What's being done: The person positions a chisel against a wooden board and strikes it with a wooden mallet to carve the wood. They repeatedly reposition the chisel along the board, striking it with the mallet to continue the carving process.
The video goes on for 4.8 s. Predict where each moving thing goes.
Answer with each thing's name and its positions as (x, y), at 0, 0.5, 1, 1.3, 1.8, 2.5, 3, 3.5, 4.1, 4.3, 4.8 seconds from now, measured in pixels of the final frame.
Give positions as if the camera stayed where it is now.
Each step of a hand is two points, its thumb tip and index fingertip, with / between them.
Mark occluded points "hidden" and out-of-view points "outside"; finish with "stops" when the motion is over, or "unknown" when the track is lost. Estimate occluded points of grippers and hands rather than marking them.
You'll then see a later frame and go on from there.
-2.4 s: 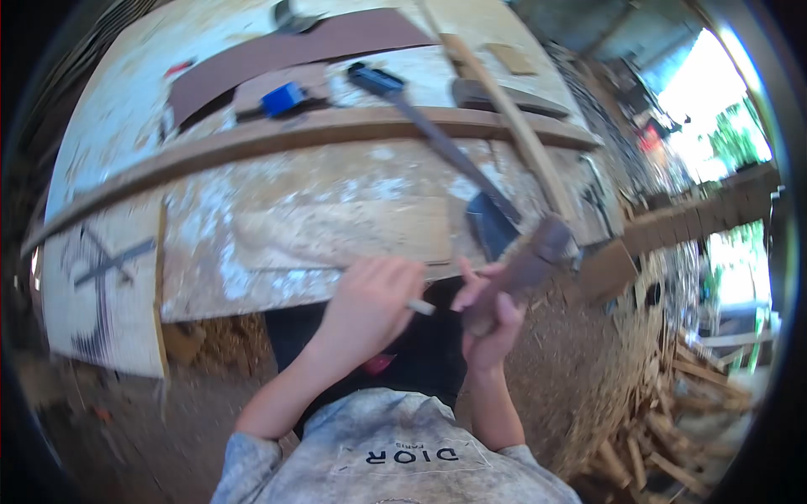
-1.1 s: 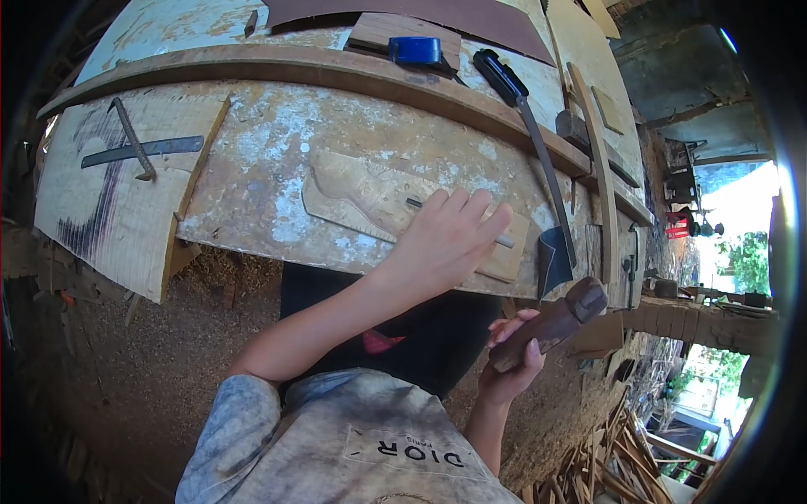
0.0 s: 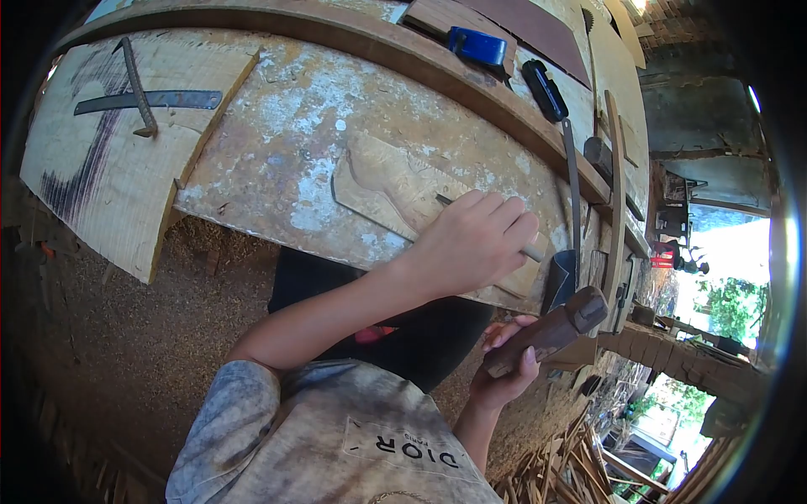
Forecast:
dark wooden mallet: (547, 334) (610, 365) (609, 346) (583, 331) (532, 294) (548, 314) (533, 314) (531, 319) (526, 324) (523, 325) (615, 376)
left hand: (517, 250)/(517, 236) (520, 241)/(514, 226) (515, 245)/(514, 225) (514, 249)/(512, 226) (510, 250)/(512, 223) (510, 255)/(513, 239) (510, 258)/(511, 237) (508, 249)/(509, 232) (506, 251)/(505, 232) stops
right hand: (533, 352)/(521, 317) (574, 382)/(604, 332) (564, 349)/(606, 305) (538, 335)/(575, 293) (514, 310)/(520, 275) (542, 324)/(536, 286) (524, 325)/(520, 288) (519, 332)/(520, 290) (512, 339)/(516, 293) (511, 339)/(515, 295) (537, 367)/(605, 307)

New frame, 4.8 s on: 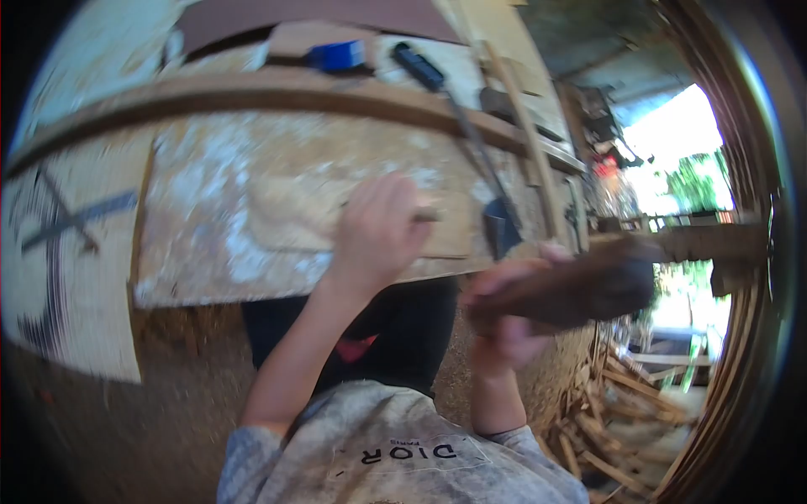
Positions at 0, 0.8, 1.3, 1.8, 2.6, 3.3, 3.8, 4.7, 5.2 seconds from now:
metal carving chisel: (390, 210) (389, 234) (396, 229) (397, 229) (392, 229) (389, 220) (395, 213) (407, 210) (407, 214)
dark wooden mallet: (567, 292) (480, 278) (479, 272) (467, 270) (478, 268) (466, 270) (463, 276) (469, 277) (510, 275)
left hand: (422, 217)/(408, 207) (433, 215)/(399, 217) (451, 221)/(399, 215) (454, 223)/(396, 216) (444, 217)/(400, 218) (420, 213)/(408, 216) (424, 215)/(408, 219) (421, 218)/(407, 217) (422, 222)/(407, 219)
right hand: (483, 314)/(532, 235) (453, 313)/(508, 254) (446, 307)/(499, 242) (440, 305)/(484, 236) (452, 299)/(514, 231) (452, 302)/(490, 250) (436, 303)/(459, 256) (465, 293)/(457, 258) (499, 282)/(489, 249)

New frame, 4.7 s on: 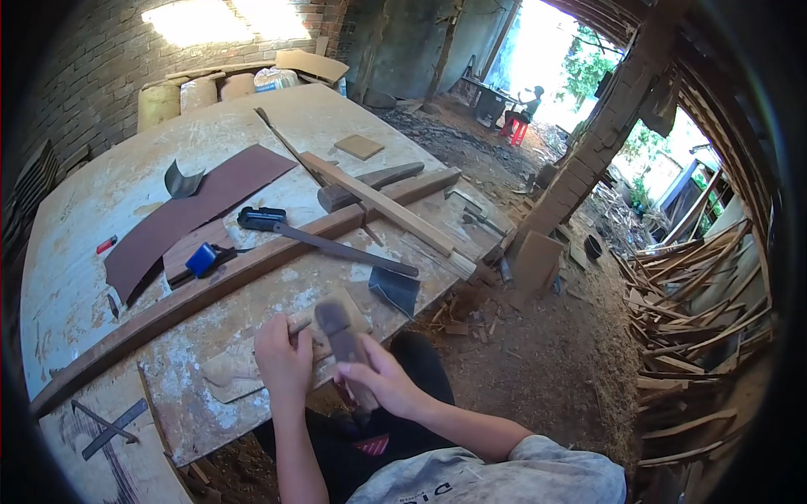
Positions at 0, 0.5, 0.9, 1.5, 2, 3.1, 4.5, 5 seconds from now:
metal carving chisel: (288, 331) (290, 333) (290, 332) (289, 342) (281, 339) (270, 341) stops
dark wooden mallet: (347, 349) (376, 327) (353, 343) (364, 339) (355, 345) (351, 347) (348, 350) (365, 363)
left hand: (301, 330)/(289, 336) (305, 331)/(292, 337) (306, 329)/(293, 336) (312, 336)/(299, 335) (304, 332)/(291, 330) (287, 333)/(273, 334) (292, 333)/(280, 334) (290, 332)/(273, 334)
right hand: (344, 362)/(335, 341) (360, 340)/(353, 320) (347, 347)/(342, 330) (360, 343)/(348, 326) (351, 350)/(344, 332) (321, 368)/(334, 324) (336, 366)/(339, 336) (336, 389)/(354, 315)

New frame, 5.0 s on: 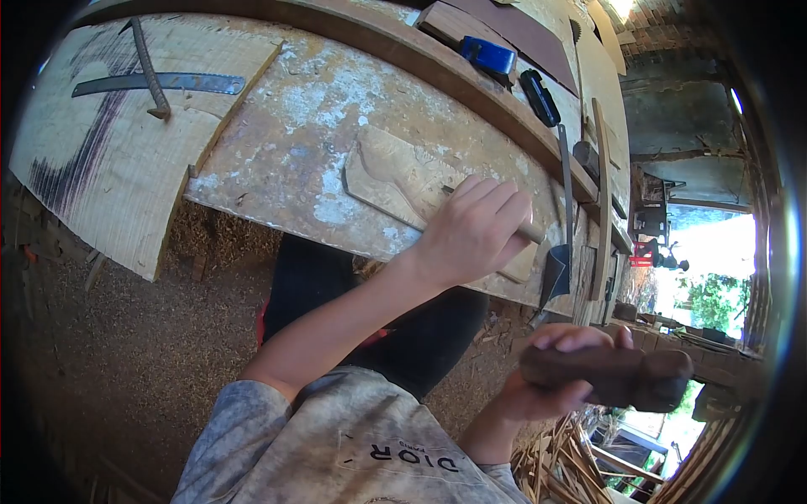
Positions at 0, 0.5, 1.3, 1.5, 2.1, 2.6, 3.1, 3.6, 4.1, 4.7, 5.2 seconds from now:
dark wooden mallet: (607, 375) (547, 282) (551, 308) (547, 308) (576, 334) (603, 360) (577, 353) (569, 349) (558, 333) (537, 313) (561, 331)
left hand: (523, 234)/(516, 217) (519, 225)/(514, 213) (521, 238)/(515, 226) (522, 238)/(516, 225) (517, 245)/(511, 228) (513, 228)/(508, 220) (513, 228)/(508, 216) (511, 228)/(504, 219) (513, 222)/(504, 227) (509, 239)/(512, 236) (515, 230)/(510, 233)
right hand: (574, 374)/(613, 318) (533, 306)/(562, 268) (538, 311)/(549, 276) (532, 313)/(545, 277) unknown

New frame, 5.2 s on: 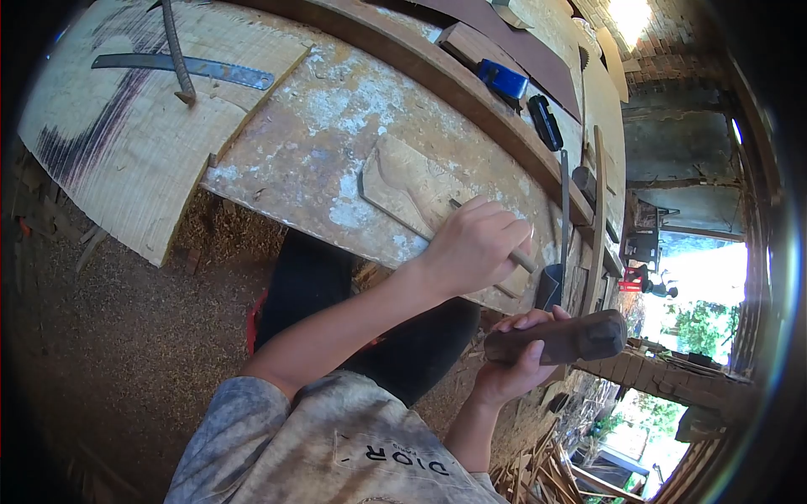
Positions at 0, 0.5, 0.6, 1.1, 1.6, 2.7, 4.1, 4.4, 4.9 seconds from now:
metal carving chisel: (493, 234) (492, 232) (492, 231) (493, 231) (492, 232) (485, 229) (482, 223) stops
dark wooden mallet: (556, 341) (534, 305) (538, 317) (518, 305) (523, 309) (541, 322) (515, 311) (523, 316) (508, 305)
left hand: (518, 246)/(512, 249) (525, 232)/(511, 237) (524, 230)/(511, 235) (518, 235)/(509, 241) (511, 241)/(509, 240) (497, 245)/(503, 239) (504, 234)/(500, 224) (510, 229)/(509, 209) (501, 227)/(502, 207)
right hand: (538, 343)/(557, 305) (506, 325)/(554, 303) (496, 320)/(543, 296) (497, 312)/(524, 293) (506, 311)/(525, 289) (548, 323)/(536, 295) (526, 309)/(500, 287) (532, 311)/(511, 287) (523, 301)/(494, 284)

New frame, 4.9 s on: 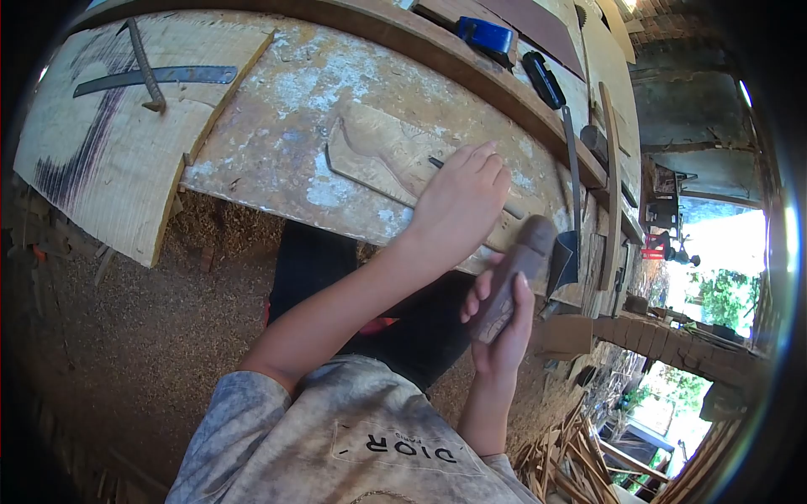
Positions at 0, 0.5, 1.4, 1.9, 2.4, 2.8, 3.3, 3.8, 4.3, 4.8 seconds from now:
metal carving chisel: (475, 188) (475, 188) (472, 186) (468, 184) (466, 183) (463, 181) (462, 179) (458, 178) (458, 177) (466, 183)
dark wooden mallet: (513, 278) (524, 275) (566, 292) (511, 273) (557, 272) (567, 272) (574, 284) (513, 266) (544, 275) (543, 276)
right hand: (529, 274)/(497, 256) (534, 269)/(513, 249) (564, 282)/(549, 257) (530, 282)/(506, 259) (556, 281)/(534, 254) (565, 286)/(541, 253) (562, 284)/(548, 254) (518, 291)/(508, 257) (527, 294)/(522, 262) (525, 298)/(522, 266)

